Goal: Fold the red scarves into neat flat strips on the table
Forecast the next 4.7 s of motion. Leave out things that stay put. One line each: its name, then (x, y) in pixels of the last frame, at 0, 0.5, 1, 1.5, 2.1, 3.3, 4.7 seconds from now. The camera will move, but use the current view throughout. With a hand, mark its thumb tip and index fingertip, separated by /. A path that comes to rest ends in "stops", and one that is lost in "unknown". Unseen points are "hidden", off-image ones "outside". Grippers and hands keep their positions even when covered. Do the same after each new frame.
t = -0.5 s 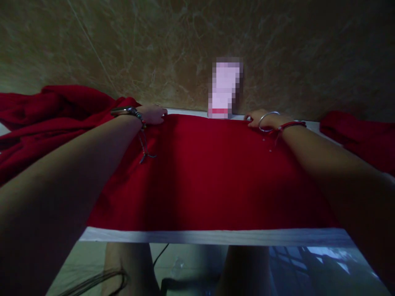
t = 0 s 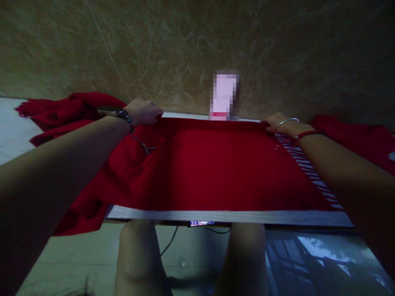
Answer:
red fringed scarf: (204, 164) (199, 162) (199, 173) (201, 158) (204, 146) (202, 149) (203, 151)

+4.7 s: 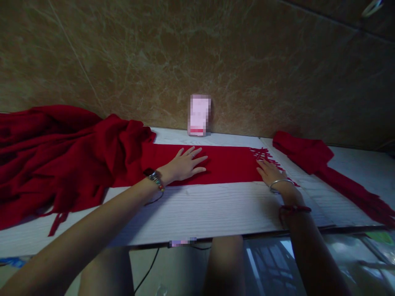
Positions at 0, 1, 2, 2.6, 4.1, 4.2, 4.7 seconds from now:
left hand: (204, 170)/(205, 159) (193, 164)/(189, 153) (177, 154)/(169, 145) (176, 154)/(169, 145) (187, 179)/(186, 156) (187, 179)/(186, 156) (136, 140)/(114, 133)
right hand: (255, 168)/(251, 161) (238, 169)/(233, 161) (184, 156)/(183, 148) (248, 150)/(246, 147) (202, 175)/(200, 159) unknown

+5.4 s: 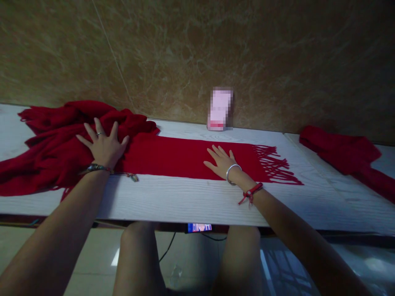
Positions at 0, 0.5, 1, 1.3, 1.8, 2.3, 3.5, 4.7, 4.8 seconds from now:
red fringed scarf: (185, 158) (185, 158) (185, 158) (197, 156) (197, 158) stops
left hand: (131, 133)/(118, 118) (186, 164)/(190, 153) (195, 180)/(200, 173) (194, 176)/(196, 173) (189, 171)/(195, 172) (190, 171)/(191, 174) (193, 174)/(199, 163) (194, 172)/(195, 158) (193, 170)/(193, 156)
right hand: (202, 163)/(206, 150) (209, 160)/(212, 150) (219, 175)/(211, 167) (216, 178)/(210, 174) (220, 176)/(212, 175) (223, 173)/(219, 177) (221, 177)/(220, 182) (218, 178)/(214, 161) (220, 176)/(216, 160)

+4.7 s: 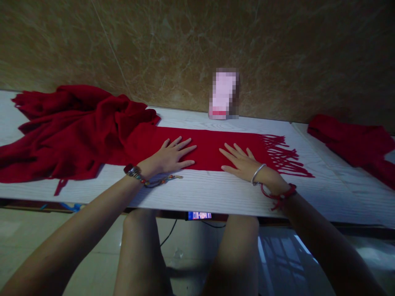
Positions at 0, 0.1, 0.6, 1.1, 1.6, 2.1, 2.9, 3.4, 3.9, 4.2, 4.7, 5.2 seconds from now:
left hand: (194, 162)/(195, 147) (193, 160)/(194, 145) (191, 159)/(192, 144) (192, 159)/(194, 146) (193, 161)/(197, 150) (193, 162)/(199, 153) (193, 161)/(199, 152) (193, 161)/(198, 152) (193, 161)/(199, 152) (195, 167)/(204, 157) (198, 174)/(205, 161) (197, 173)/(205, 160)
right hand: (219, 168)/(215, 151) (220, 166)/(218, 150) (228, 163)/(229, 147) (235, 168)/(230, 148) (246, 166)/(241, 157) (253, 168)/(253, 168) (250, 167)/(243, 167) (247, 165)/(241, 167) (248, 165)/(241, 167) (252, 167)/(246, 168) (260, 165)/(251, 164) (262, 169)/(259, 172)

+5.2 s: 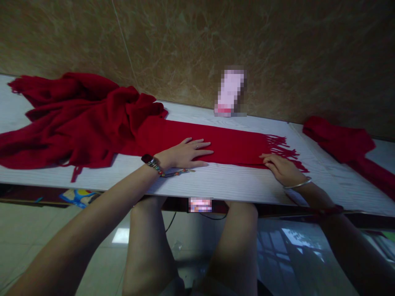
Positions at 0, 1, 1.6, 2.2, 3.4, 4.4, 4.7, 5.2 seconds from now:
left hand: (207, 165)/(212, 153) (231, 166)/(235, 160) (243, 168)/(245, 156) (244, 169)/(250, 162) (243, 178)/(250, 174) (238, 159)/(236, 146) (238, 158)/(236, 146) (241, 169)/(244, 155)
right hand: (265, 163)/(261, 166) (265, 165)/(261, 169) (265, 167)/(259, 171) (270, 166)/(264, 171) (256, 161)/(253, 152) (267, 170)/(257, 161) (279, 170)/(268, 169) (280, 175)/(271, 175)

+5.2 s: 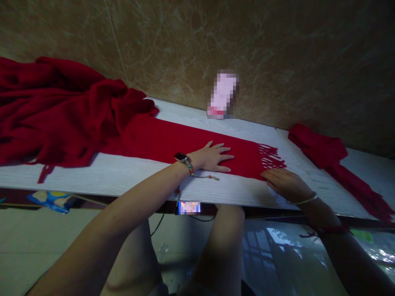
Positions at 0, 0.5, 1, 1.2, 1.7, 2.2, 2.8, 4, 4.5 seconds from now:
right hand: (267, 178)/(258, 178) (265, 177)/(259, 178) (266, 169)/(257, 170) (261, 170)/(256, 173) (270, 177)/(263, 181) (270, 179)/(263, 182) (256, 168)/(251, 158) (252, 148)/(253, 142) (232, 145)/(230, 137)

